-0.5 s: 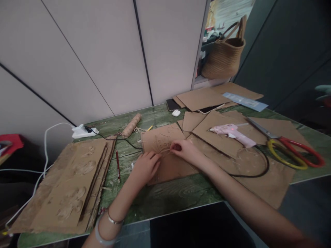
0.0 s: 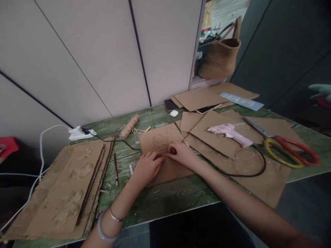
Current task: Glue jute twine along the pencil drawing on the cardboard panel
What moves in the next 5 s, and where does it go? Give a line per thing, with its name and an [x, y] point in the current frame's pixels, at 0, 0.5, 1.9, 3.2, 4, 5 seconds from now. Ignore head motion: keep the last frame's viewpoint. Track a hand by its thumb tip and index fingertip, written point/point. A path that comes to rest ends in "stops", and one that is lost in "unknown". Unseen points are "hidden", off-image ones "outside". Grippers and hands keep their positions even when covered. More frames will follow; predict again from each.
short piece of jute twine: [164, 155] [166, 149] [171, 152] [169, 150] [173, 153] [176, 158]
left hand: [160, 163]/[165, 159] [159, 158]/[165, 152] [170, 161]/[172, 155] [164, 158]/[168, 155] [173, 166]/[173, 157] [177, 174]/[181, 163]
right hand: [169, 154]/[170, 155] [172, 152]/[172, 153] [176, 156]/[176, 157] [177, 155]/[175, 156] [180, 159]/[179, 159] [183, 161]/[182, 163]

